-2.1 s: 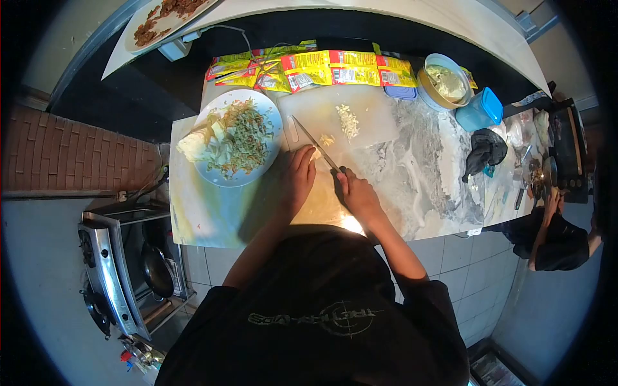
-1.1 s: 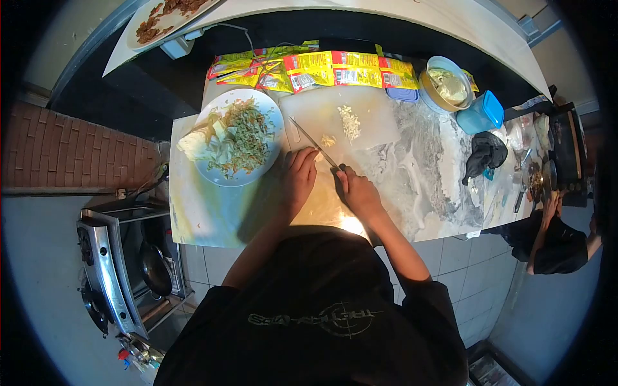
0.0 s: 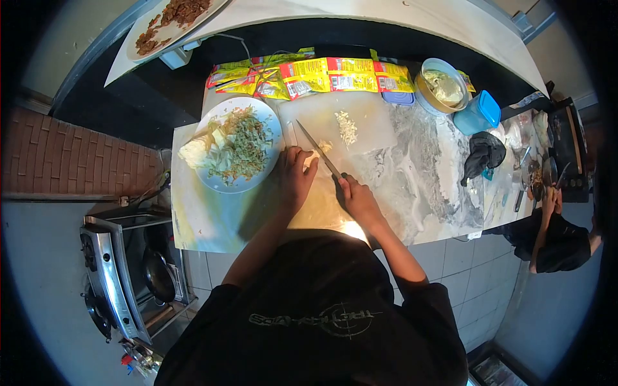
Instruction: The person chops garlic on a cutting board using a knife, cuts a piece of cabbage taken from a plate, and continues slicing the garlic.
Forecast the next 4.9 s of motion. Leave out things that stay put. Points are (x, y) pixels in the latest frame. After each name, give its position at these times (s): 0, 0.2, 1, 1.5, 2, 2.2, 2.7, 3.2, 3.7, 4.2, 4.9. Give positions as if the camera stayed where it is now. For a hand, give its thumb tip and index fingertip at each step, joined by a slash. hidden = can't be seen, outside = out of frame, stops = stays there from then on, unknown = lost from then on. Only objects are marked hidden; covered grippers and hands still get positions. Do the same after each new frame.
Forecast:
left hand: (316, 159)/(310, 153) (315, 159)/(310, 153) (316, 159)/(311, 153) (315, 159)/(310, 152) (315, 158)/(308, 151) (315, 159)/(308, 153) (311, 157)/(307, 151) (309, 158)/(310, 153) (308, 158)/(311, 151) (312, 158)/(312, 151) (315, 173)/(312, 168)
right hand: (341, 176)/(345, 182) (336, 176)/(344, 177) (340, 175)/(345, 179) (341, 172)/(351, 172) (339, 177)/(343, 181) (337, 177)/(343, 179) (343, 170)/(349, 172) (337, 171)/(344, 175) (335, 169)/(339, 170) (332, 170)/(342, 170) (350, 179)/(353, 182)

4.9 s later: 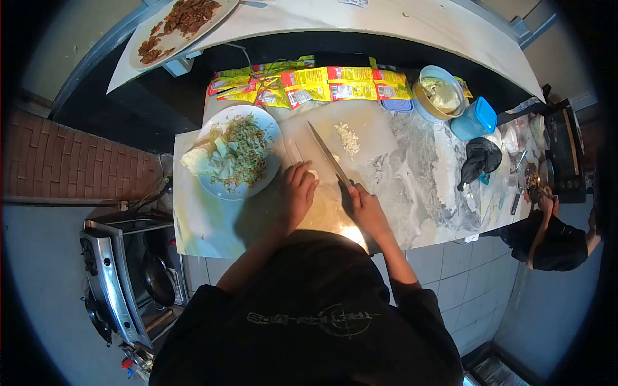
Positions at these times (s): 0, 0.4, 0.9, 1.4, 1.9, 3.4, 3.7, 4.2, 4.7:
kitchen knife: (334, 164) (330, 189) (329, 184) (326, 184) (332, 189) (325, 185) (323, 186) (316, 189) (332, 185)
garlic clove: (313, 175) (307, 195) (303, 191) (297, 183) (300, 185) (306, 178) (306, 181) (306, 182) (309, 176)
translucent white cutting board: (339, 139) (339, 154) (337, 159) stops
left hand: (316, 180)/(313, 175) (311, 203)/(306, 200) (305, 199)/(302, 192) (303, 188)/(296, 180) (302, 187)/(296, 180) (307, 184)/(305, 179) (308, 185)/(305, 177) (307, 185)/(304, 179) (310, 181)/(306, 168)
right hand: (350, 186)/(353, 189) (346, 210)/(349, 210) (347, 204)/(351, 206) (344, 206)/(347, 205) (345, 212)/(348, 215) (338, 208)/(346, 211) (338, 209)/(342, 212) (330, 210)/(339, 209) (346, 210)/(350, 211)

